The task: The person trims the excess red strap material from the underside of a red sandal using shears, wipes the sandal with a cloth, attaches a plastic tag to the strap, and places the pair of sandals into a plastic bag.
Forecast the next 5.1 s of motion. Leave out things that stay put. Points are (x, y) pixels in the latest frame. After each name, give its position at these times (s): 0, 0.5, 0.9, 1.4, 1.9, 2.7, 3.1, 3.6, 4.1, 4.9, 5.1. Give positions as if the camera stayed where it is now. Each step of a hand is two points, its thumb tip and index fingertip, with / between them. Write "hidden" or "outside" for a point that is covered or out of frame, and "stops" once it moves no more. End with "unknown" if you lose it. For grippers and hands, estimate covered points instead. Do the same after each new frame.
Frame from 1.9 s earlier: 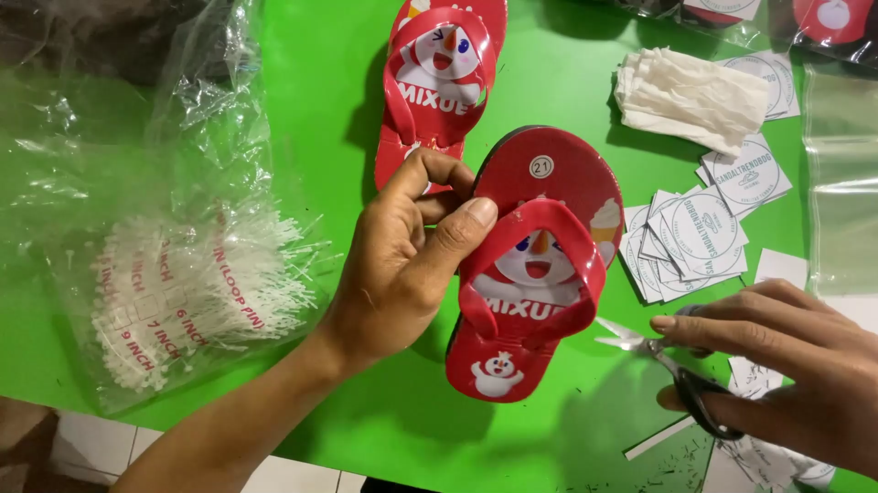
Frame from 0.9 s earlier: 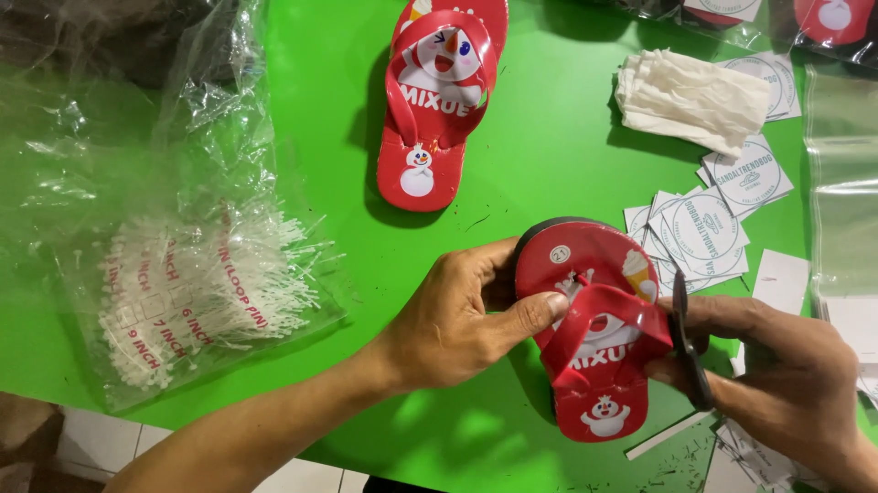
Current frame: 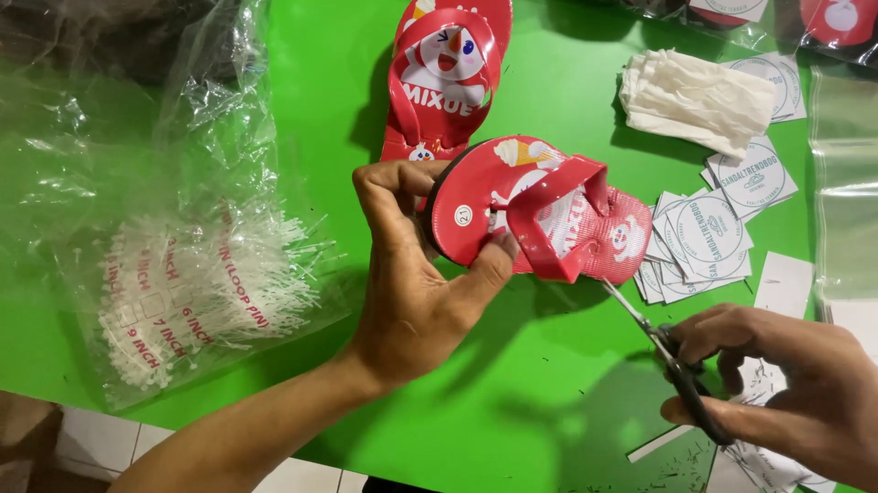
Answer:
red flip-flop sandal with black sole: (538, 216) (547, 239) (540, 242) (549, 241) (570, 244) (586, 209) (598, 221) (560, 180) (574, 180) (566, 189) (562, 191)
black-handled scissors: (668, 356) (666, 357) (669, 359) (665, 362) (665, 365) (637, 360) (642, 368) (632, 369) (703, 344) (646, 313) (630, 306)
left hand: (501, 238)/(434, 195) (507, 257)/(481, 184) (503, 262)/(500, 190) (511, 261)/(525, 216) (498, 269)/(512, 243) (505, 303)/(536, 256) (527, 291)/(532, 277) (535, 263)/(515, 246) (540, 274)/(535, 258) (552, 292)/(526, 293) (546, 288)/(518, 289)
right hand: (675, 423)/(684, 373) (677, 427)/(662, 330) (673, 427)/(660, 324) (674, 434)/(658, 329) (675, 433)/(656, 331) (657, 416)/(644, 358) (671, 425)/(646, 370) (675, 398)/(632, 342) (671, 373)/(636, 341) (611, 332)/(607, 287) (600, 329)/(608, 287)

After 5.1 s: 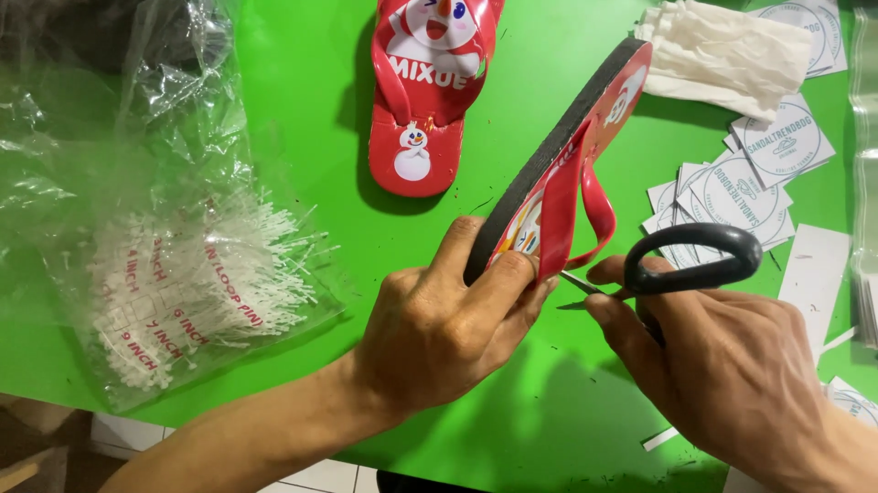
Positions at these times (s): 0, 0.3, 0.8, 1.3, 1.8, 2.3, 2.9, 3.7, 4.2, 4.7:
red flip-flop sandal with black sole: (560, 164) (565, 167) (582, 173) (590, 176) (589, 172) (594, 173) (593, 168) (601, 166) (596, 172) (586, 189)
black-handled scissors: (639, 288) (629, 290) (608, 307) (617, 315) (626, 311) (618, 322) (623, 318) (628, 327) (654, 312) (661, 314)
left hand: (544, 273)/(513, 275) (548, 270)/(517, 276) (538, 266)/(528, 279) (553, 287)/(529, 276) (562, 287)/(526, 278) (558, 286)/(533, 275) (555, 283)/(530, 275) (564, 291)/(533, 281) (569, 295)/(538, 272) (545, 294)/(542, 259)
right hand: (606, 314)/(615, 268) (602, 306)/(639, 335) (590, 329)/(603, 308) (574, 342)/(579, 317) (588, 334)/(595, 308) (578, 351)/(576, 319) (588, 346)/(592, 312) (592, 352)/(592, 320) (619, 328)/(618, 327) (629, 334)/(618, 328)

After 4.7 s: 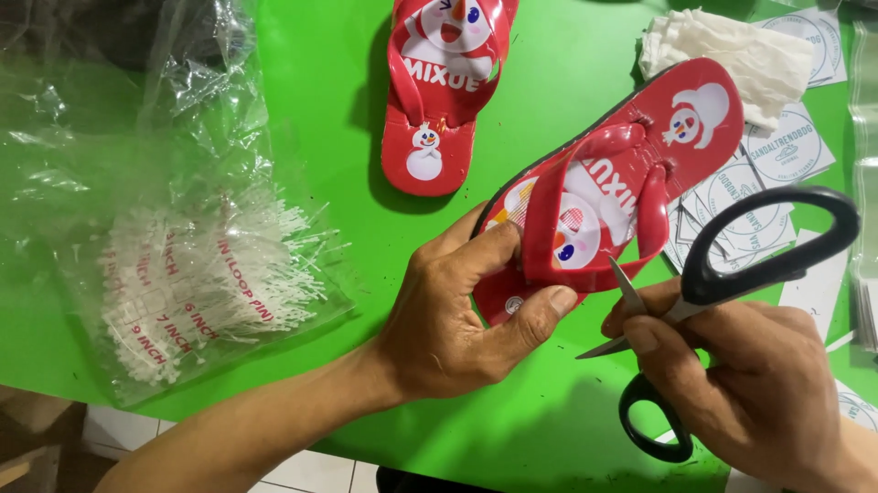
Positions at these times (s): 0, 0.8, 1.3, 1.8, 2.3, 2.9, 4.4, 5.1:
red flip-flop sandal with black sole: (604, 192) (622, 234) (588, 233) (578, 247) (595, 255) (594, 243) (638, 223) (569, 179)
black-handled scissors: (672, 315) (680, 336) (742, 318) (732, 285) (716, 293) (704, 308) (735, 306) (669, 280)
left hand: (563, 293)/(559, 260) (507, 232)/(509, 289) (562, 303)/(473, 296) (567, 319)/(481, 295) (573, 333)/(480, 301) (572, 319)/(521, 288) (572, 328)/(539, 263) (531, 261)/(522, 228)
right hand: (641, 334)/(629, 329) (636, 350)/(621, 343) (694, 339)/(667, 326) (709, 307)/(714, 271) (698, 303)/(712, 299) (683, 320)/(699, 313) (667, 289)/(694, 279) (655, 317)/(663, 302)

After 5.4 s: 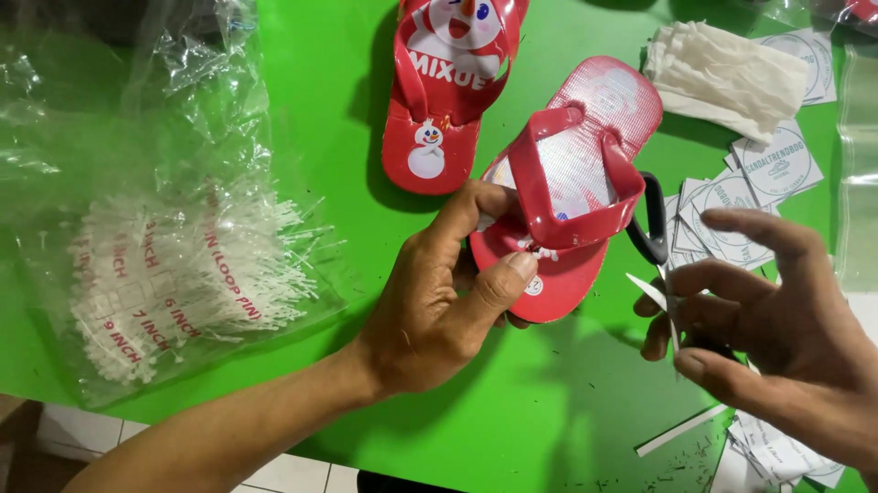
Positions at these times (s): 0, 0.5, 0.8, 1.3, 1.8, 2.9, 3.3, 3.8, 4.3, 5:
red flip-flop sandal with black sole: (568, 189) (570, 184) (601, 181) (586, 216) (556, 186) (542, 368) (544, 378) (554, 377) (532, 368) (538, 377)
black-handled scissors: (661, 277) (651, 289) (661, 285) (671, 308) (713, 310) (695, 308) (623, 286) (625, 239) (641, 289) (631, 312)
left hand: (524, 260)/(531, 228) (528, 289)/(519, 235) (536, 308)/(534, 249) (543, 308)/(549, 241) (515, 268)/(512, 189) (533, 258)/(503, 220) (530, 275)/(562, 264) (539, 282)/(571, 263) (547, 275)/(553, 271) (539, 271)/(541, 273)
right hand: (684, 368)/(705, 222) (669, 366)/(648, 250) (662, 372)/(665, 256) (665, 338)/(667, 275) (673, 352)/(690, 271) (639, 335)/(669, 262) (578, 303)/(605, 246) (585, 283)/(614, 230) (601, 340)/(630, 247) (625, 346)/(632, 267)

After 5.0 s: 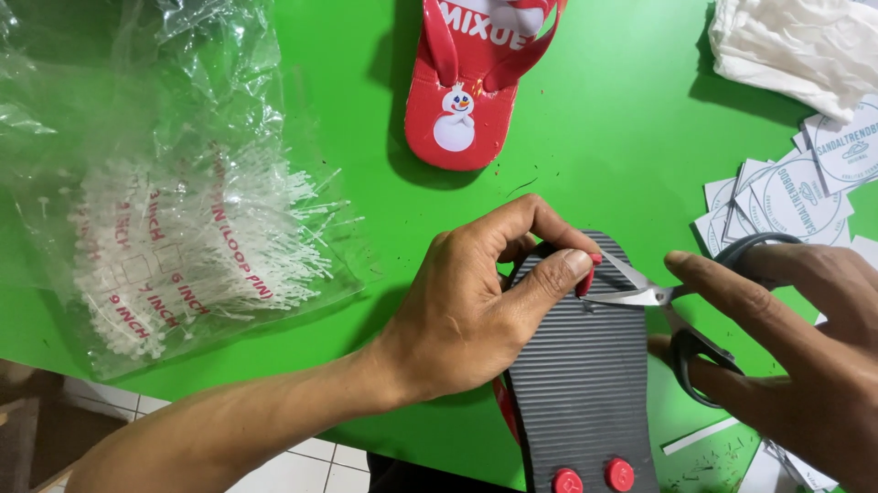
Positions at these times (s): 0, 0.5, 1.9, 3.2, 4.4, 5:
red flip-flop sandal with black sole: (579, 375) (580, 383) (579, 385) (581, 384) (591, 383) (568, 352)
black-handled scissors: (675, 304) (672, 307) (674, 311) (680, 313) (688, 316) (726, 317)
left hand: (586, 258)/(586, 260) (589, 262)/(589, 268) (592, 264)/(592, 273) (596, 270)/(597, 275) (594, 255)/(599, 259) (597, 254)/(616, 244)
right hand: (664, 340)/(681, 255) (666, 339)/(661, 260) (663, 339)/(664, 274) (657, 352)/(665, 281) (658, 360)/(670, 292) (670, 355)/(670, 246)

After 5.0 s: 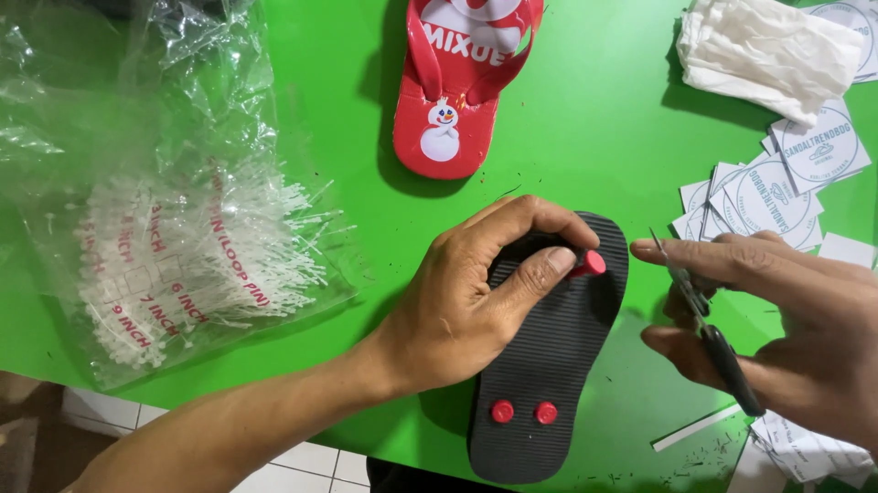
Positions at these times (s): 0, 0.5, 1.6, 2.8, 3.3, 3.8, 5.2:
red flip-flop sandal with black sole: (546, 348) (520, 305) (532, 309) (531, 333) (449, 235) (660, 210) (625, 68)
black-handled scissors: (697, 312) (686, 306) (619, 356) (722, 276) (651, 311) (668, 348) (668, 348)
left hand: (570, 255)/(588, 244) (573, 249)/(562, 240) (563, 295)/(565, 177) (575, 274)/(575, 196) (433, 133)/(410, 59) (762, 86)/(667, 40) (618, 49)/outside
right hand: (650, 351)/(643, 246) (643, 340)/(628, 234) (645, 332)/(607, 288) (681, 339)/(691, 228) (669, 355)/(668, 291) (591, 413)/(674, 235) (754, 81)/(767, 32)

